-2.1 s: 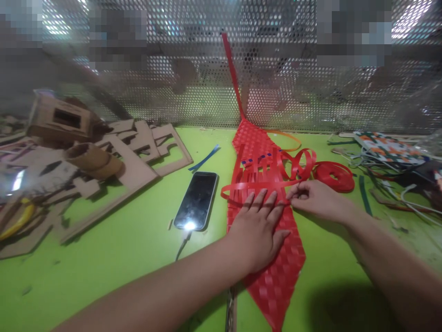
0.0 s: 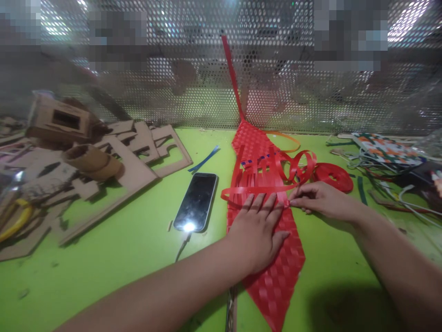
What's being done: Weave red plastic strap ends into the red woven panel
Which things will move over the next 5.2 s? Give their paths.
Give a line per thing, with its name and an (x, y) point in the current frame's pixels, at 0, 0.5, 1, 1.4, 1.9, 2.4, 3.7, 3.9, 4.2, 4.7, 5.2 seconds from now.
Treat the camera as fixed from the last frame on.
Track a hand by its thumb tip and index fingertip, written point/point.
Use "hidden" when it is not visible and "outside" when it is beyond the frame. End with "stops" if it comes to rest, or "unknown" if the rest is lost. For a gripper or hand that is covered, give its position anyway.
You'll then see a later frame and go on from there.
red woven panel: (277, 260) (277, 260) (277, 260) (277, 260) (277, 260) (290, 252) (289, 252) (285, 252) (277, 255) stops
left hand: (295, 234)/(283, 205) (295, 234)/(283, 205) (294, 233)/(282, 205) (294, 235)/(282, 205) (293, 234)/(283, 205) (272, 239)/(273, 216) (276, 238)/(272, 212) (280, 235)/(264, 215) (284, 235)/(256, 207) (283, 234)/(264, 199) (283, 232)/(264, 201)

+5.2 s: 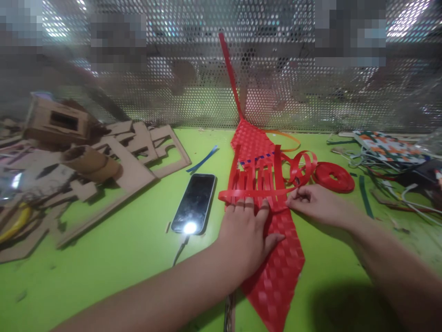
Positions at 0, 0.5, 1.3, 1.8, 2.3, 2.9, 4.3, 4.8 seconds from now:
thin dark metal blade: hidden hidden hidden hidden (335, 167) (317, 179) (305, 185) (311, 182)
right hand: (285, 206)/(292, 211) (288, 200)/(295, 208) (309, 193)/(318, 199) (324, 175)/(325, 179) (340, 160)/(341, 161) (304, 183)/(305, 189) (289, 200)/(289, 204) (294, 195)/(290, 199)

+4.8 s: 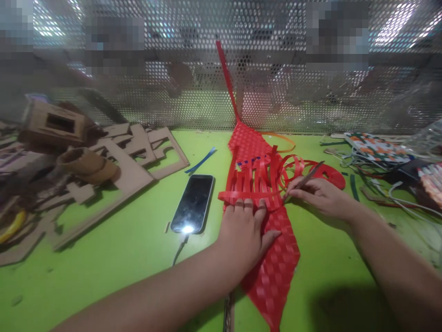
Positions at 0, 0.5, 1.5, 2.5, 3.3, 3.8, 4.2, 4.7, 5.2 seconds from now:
red woven panel: (271, 255) (272, 255) (280, 254) (259, 246) (258, 244) (258, 245) (257, 247) (258, 247) (262, 249)
thin dark metal blade: (304, 181) (299, 184) (300, 178) (320, 215) (331, 230) stops
left hand: (279, 232)/(260, 204) (278, 231)/(260, 202) (277, 240)/(264, 217) (226, 185)/(219, 188) (234, 192)/(228, 182) (234, 187)/(230, 181) (236, 193)/(232, 190) (232, 190)/(229, 193) (231, 191)/(225, 195)
right hand: (288, 193)/(286, 197) (285, 198)/(284, 201) (288, 193)/(291, 198) (315, 224)/(339, 234) (245, 200)/(236, 198) (247, 200)/(238, 193) (243, 198)/(237, 194) (243, 196)/(232, 192) (240, 201)/(231, 201)

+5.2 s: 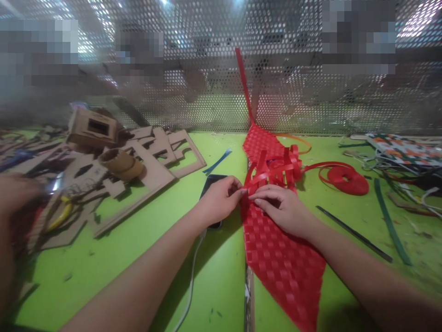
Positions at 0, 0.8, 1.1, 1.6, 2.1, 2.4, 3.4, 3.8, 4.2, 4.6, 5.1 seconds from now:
left hand: (248, 190)/(242, 194) (249, 191)/(242, 194) (252, 196)/(244, 197) (246, 194)/(245, 194) (245, 192)/(245, 195) (243, 191)/(243, 195) (246, 191)/(244, 196) (244, 192)/(243, 197) (245, 193)/(245, 198) (246, 198)/(247, 199) (263, 237)/(253, 192)
right hand: (257, 200)/(248, 200) (256, 225)/(242, 227) (261, 201)/(253, 204) (261, 198)/(258, 196) (260, 200)/(264, 197) (259, 206)/(262, 201) (268, 193)/(268, 190) (266, 202)/(272, 196) (271, 194)/(268, 190) (277, 213)/(269, 191) (273, 224)/(271, 193)

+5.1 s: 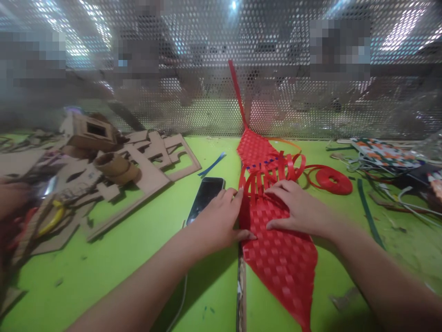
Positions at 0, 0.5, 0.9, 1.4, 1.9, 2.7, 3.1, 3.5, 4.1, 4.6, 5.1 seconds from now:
left hand: (255, 236)/(246, 194) (253, 227)/(248, 197) (252, 227)/(247, 198) (249, 216)/(243, 196) (243, 203)/(244, 201) (249, 209)/(248, 208) (256, 227)/(248, 209) (256, 226)/(250, 210) (257, 225)/(252, 206) (254, 225)/(250, 209) (253, 228)/(249, 209)
right hand: (265, 224)/(264, 194) (263, 221)/(265, 198) (262, 223)/(265, 200) (272, 203)/(268, 196) (274, 202)/(271, 189) (274, 214)/(269, 201) (272, 236)/(270, 201) (272, 237)/(270, 202) (279, 232)/(272, 204) (278, 233)/(272, 202) (290, 205)/(280, 201)

